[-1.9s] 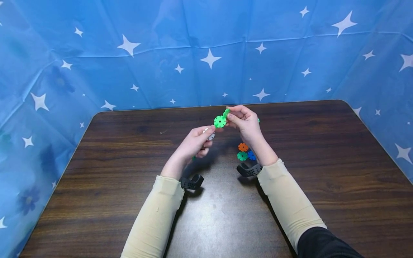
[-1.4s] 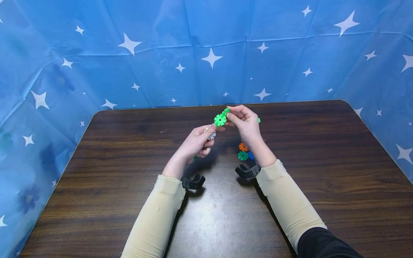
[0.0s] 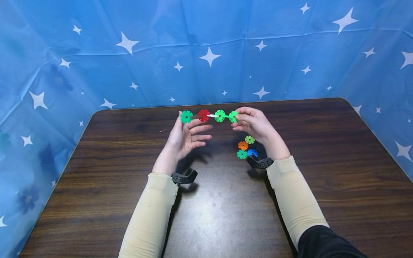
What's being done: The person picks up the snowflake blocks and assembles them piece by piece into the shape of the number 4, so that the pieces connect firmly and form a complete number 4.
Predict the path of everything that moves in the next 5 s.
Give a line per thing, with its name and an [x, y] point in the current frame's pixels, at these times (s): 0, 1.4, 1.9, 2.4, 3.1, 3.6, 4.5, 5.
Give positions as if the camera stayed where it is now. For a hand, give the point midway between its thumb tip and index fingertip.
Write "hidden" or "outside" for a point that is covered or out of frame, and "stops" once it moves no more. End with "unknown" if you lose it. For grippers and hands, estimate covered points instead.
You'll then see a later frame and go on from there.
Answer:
multicolored snowflake block assembly: [211, 116] [195, 117] [191, 116] stops
orange snowflake block: [243, 145] [243, 145] [243, 145] [243, 145] [242, 146] [238, 144] [210, 132] [202, 134]
left hand: [190, 116] [191, 108] [188, 107] [184, 106] [184, 108] [183, 108] [189, 110] [187, 109]
right hand: [229, 116] [197, 140] [199, 139] [228, 137] [234, 144] [231, 141] [208, 129] [200, 132]

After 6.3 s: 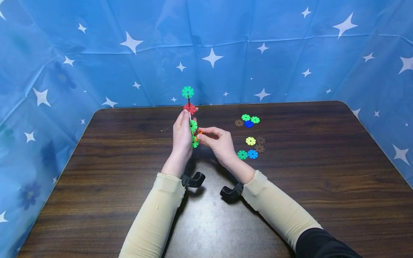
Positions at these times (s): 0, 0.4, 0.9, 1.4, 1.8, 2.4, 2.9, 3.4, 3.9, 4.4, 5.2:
teal green snowflake block: [242, 155] [242, 155] [242, 155] [242, 155] [242, 155] [242, 155] [244, 155] [244, 155] [228, 131] [210, 124] [205, 128]
right hand: [195, 132] [195, 133] [194, 133] [198, 127] [215, 136] [235, 152] [237, 153] [237, 151] [222, 128] [207, 121] [203, 127]

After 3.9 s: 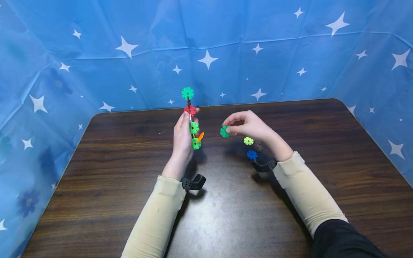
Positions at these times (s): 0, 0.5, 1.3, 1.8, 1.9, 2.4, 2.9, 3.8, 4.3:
teal green snowflake block: [225, 132] [206, 125] [202, 130] stops
light blue snowflake block: [252, 155] [252, 155] [252, 155] [252, 155] [252, 155] [252, 155] [252, 155] [251, 155] [242, 141]
right hand: [219, 129] [204, 122] [200, 128] [200, 127] [199, 125] [226, 132] [244, 149] [243, 153] [234, 138]

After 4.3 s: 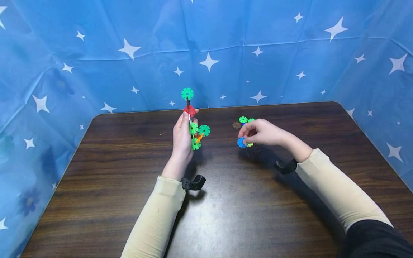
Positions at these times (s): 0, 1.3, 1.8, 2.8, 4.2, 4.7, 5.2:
light blue snowflake block: [243, 143] [208, 122] [206, 123] [204, 122] [209, 124] stops
right hand: [234, 139] [206, 119] [202, 119] [198, 120] [239, 136] [239, 142] [237, 138]

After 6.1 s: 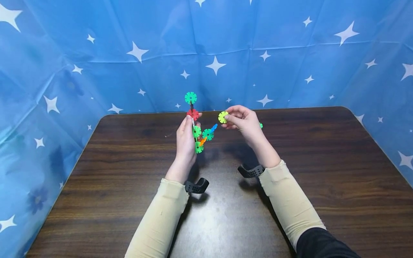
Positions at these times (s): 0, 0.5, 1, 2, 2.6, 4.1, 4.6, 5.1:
yellow snowflake block: [223, 117] [219, 121] stops
brown snowflake block: [263, 154] [263, 154] [263, 154] [263, 154] [263, 154] [261, 151] [237, 120] [230, 118]
right hand: [220, 116] [215, 120] [213, 122] [228, 121] [252, 147] [254, 149] [230, 119] [223, 115]

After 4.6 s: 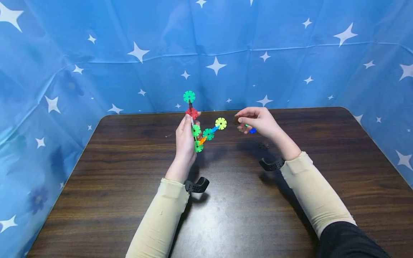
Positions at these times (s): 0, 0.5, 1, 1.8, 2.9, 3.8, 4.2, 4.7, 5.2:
brown snowflake block: [237, 120] [230, 118] [228, 119] [226, 121] [227, 118] stops
brown snowflake block: [263, 146] [263, 146] [263, 146] [263, 146] [263, 146] [263, 146] [259, 138] [241, 112] [233, 114]
right hand: [231, 119] [224, 115] [222, 119] [220, 121] [251, 134] [255, 145] [250, 135] [235, 111] [230, 113]

